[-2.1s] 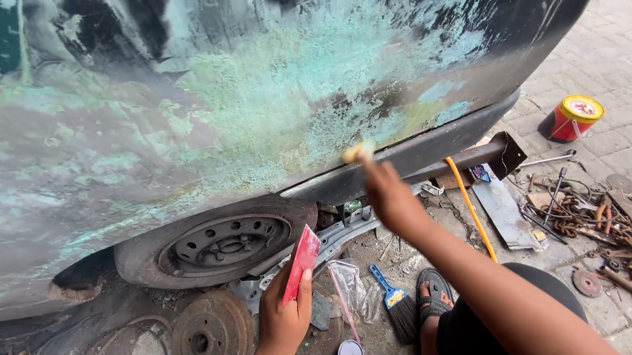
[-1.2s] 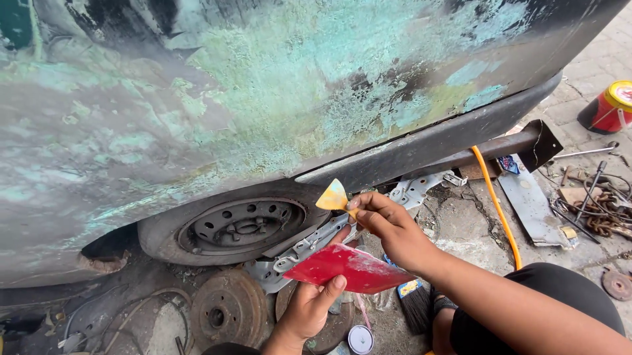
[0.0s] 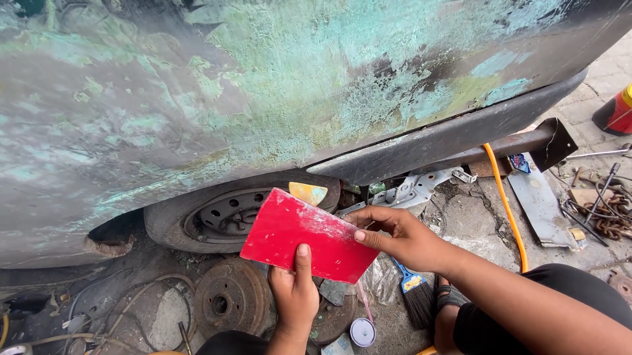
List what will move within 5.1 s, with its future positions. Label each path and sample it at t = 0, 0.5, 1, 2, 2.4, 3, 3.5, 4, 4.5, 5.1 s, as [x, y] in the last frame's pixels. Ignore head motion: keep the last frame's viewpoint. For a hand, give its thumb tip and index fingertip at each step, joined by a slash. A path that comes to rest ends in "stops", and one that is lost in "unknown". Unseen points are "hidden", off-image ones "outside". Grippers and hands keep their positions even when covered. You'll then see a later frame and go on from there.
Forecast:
red rectangular plastic spreader: [310, 237] [316, 242] [346, 264] [452, 100] [413, 132] [412, 134] [414, 109] [416, 122] [388, 169] [561, 108]
small yellow putty knife: [312, 197] [313, 200] [327, 207] [291, 221] [295, 226] [295, 225] [291, 225] [286, 226] [289, 227] [293, 226]
left hand: [303, 248]/[303, 236] [298, 249]/[299, 232] [332, 272]/[320, 249] [306, 245]/[308, 234] [305, 245]/[313, 238] [306, 243]/[313, 255] [301, 243]/[309, 228] [295, 242]/[304, 229] [300, 243]/[308, 231] [303, 243]/[312, 239]
right hand: [357, 235]/[344, 224] [364, 222]/[353, 231] [354, 271]/[349, 289] [464, 113]/[455, 87] [411, 146]/[396, 121] [411, 148]/[400, 120] [403, 124]/[393, 95] [412, 135]/[397, 108] [383, 190]/[354, 168] [566, 105]/[586, 92]

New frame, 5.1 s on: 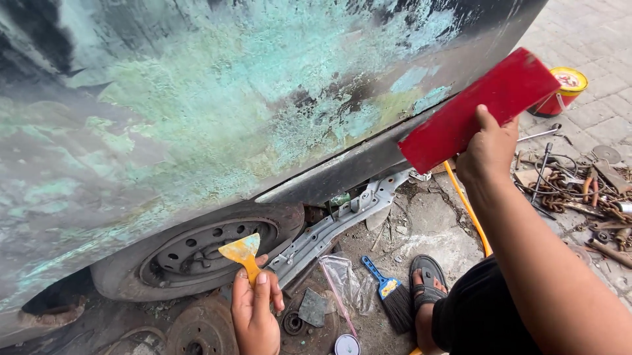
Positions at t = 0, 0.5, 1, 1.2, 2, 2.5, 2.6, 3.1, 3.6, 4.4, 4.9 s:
red rectangular plastic spreader: [478, 109] [416, 128] [426, 132] [416, 133] [411, 151] [409, 163] [408, 162] [336, 235] [332, 249] [371, 298] [306, 240]
small yellow putty knife: [248, 260] [262, 257] [260, 258] [262, 257] [260, 259] [262, 260] [262, 259] [247, 256] [278, 255] [322, 265] [372, 200]
left hand: [260, 276]/[270, 270] [273, 273]/[281, 267] [271, 275]/[280, 264] [273, 274]/[282, 266] [273, 276]/[281, 272] [274, 276]/[281, 279] [275, 276]/[281, 284] [271, 278]/[287, 266] [307, 286]/[306, 270] [331, 310]/[349, 288] [293, 289]/[279, 272]
right hand: [480, 106]/[494, 94] [418, 121]/[425, 116] [431, 121]/[440, 117] [419, 123]/[431, 119] [413, 147]/[422, 132] [408, 156]/[417, 140] [405, 157]/[414, 137] [341, 233]/[338, 226] [336, 250]/[328, 244] [332, 262]/[318, 264] [382, 194]/[355, 207]

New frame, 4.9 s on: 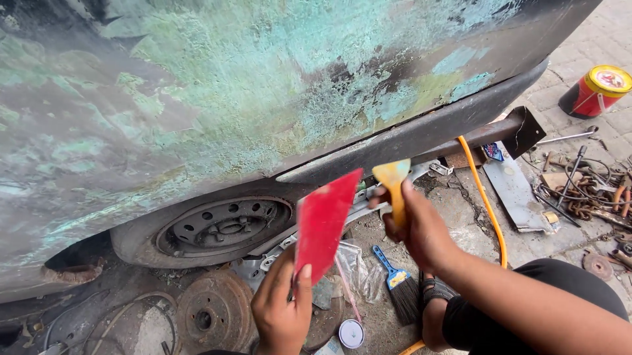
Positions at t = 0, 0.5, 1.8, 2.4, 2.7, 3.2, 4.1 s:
red rectangular plastic spreader: [324, 222] [346, 234] [268, 256] [283, 258] [302, 256] [329, 260] [314, 256]
small yellow putty knife: [395, 187] hidden [335, 230] [336, 233] [326, 238] [335, 222] [473, 90]
left hand: [307, 270]/[295, 251] [365, 289]/[344, 250] [296, 267]/[288, 246] [312, 273]/[293, 248] [330, 274]/[306, 260] [348, 285]/[336, 272] [339, 276]/[315, 258]
right hand: [407, 181]/[376, 193] [351, 239]/[347, 229] [353, 245]/[335, 229] [353, 249]/[335, 234] [340, 255]/[323, 240] [349, 239]/[333, 220] [461, 107]/[481, 81]

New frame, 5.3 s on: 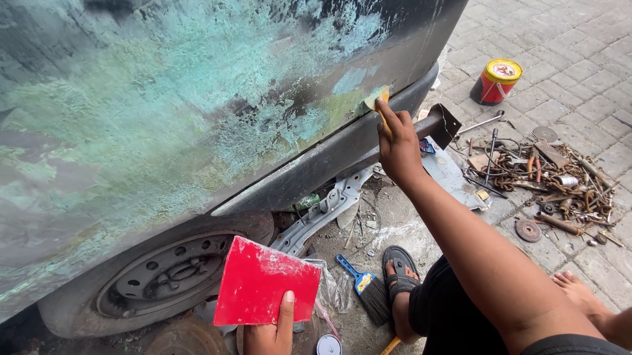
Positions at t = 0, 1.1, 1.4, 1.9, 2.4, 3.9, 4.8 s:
small yellow putty knife: [380, 105] [383, 107] [369, 122] [376, 123] [397, 107] [367, 114] [371, 115]
right hand: [382, 126]/[379, 100] [385, 127]/[383, 102] [370, 140]/[368, 115] [371, 139]/[376, 113] [390, 124]/[400, 103] [361, 134]/[372, 109] [368, 134]/[374, 108]

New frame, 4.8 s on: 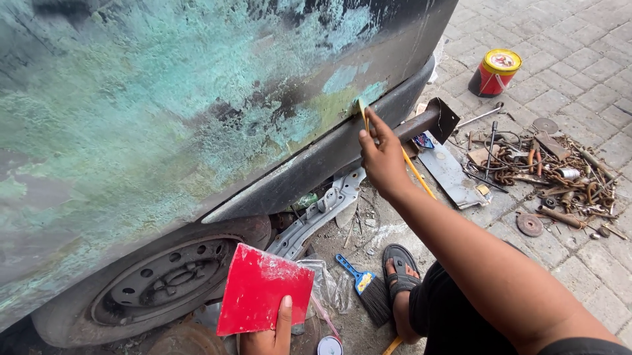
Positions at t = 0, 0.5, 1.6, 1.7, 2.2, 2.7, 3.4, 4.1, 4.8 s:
small yellow putty knife: [364, 114] [372, 108] [326, 143] [329, 127] [311, 141] [346, 96] [309, 160] [276, 243] [229, 269]
left hand: [294, 306]/[267, 289] [297, 305]/[272, 288] [297, 308]/[275, 289] [298, 309]/[275, 291] [298, 308]/[279, 290] [297, 307]/[276, 289] [288, 302]/[267, 288] [294, 313]/[295, 290] [274, 304]/[256, 281]
right hand: [362, 135]/[368, 108] [367, 128]/[376, 100] [327, 163]/[324, 136] [328, 148]/[328, 120] [318, 169]/[309, 137] [345, 118]/[343, 90] [317, 181]/[306, 156] [288, 261]/[287, 255] [284, 279]/[278, 298]

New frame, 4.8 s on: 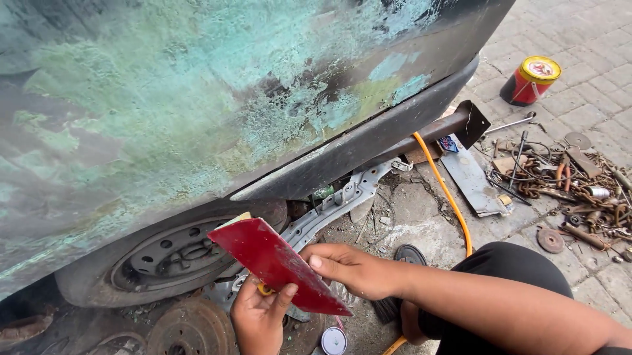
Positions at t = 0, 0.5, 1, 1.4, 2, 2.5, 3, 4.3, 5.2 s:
red rectangular plastic spreader: [278, 266] [298, 277] [368, 156] [411, 149] [411, 126] [401, 139] [407, 142] [363, 137] [340, 98]
small yellow putty knife: [251, 247] [243, 244] [217, 258] [235, 254] [250, 260] [250, 264] [255, 265] [252, 264] [238, 239]
left hand: [293, 286]/[276, 262] [311, 292]/[281, 274] [260, 278]/[262, 255] [264, 281]/[202, 269] [254, 281]/[265, 278] [264, 282]/[266, 274] [266, 279]/[266, 270] [263, 282]/[262, 267] [245, 254]/[250, 244]
right hand: [312, 261]/[302, 280] [309, 279]/[288, 259] [374, 174]/[367, 162] [404, 151]/[409, 132] [406, 141]/[410, 117] [396, 155]/[394, 133] [399, 148]/[403, 125] [360, 142]/[350, 125] [323, 115]/[302, 99]

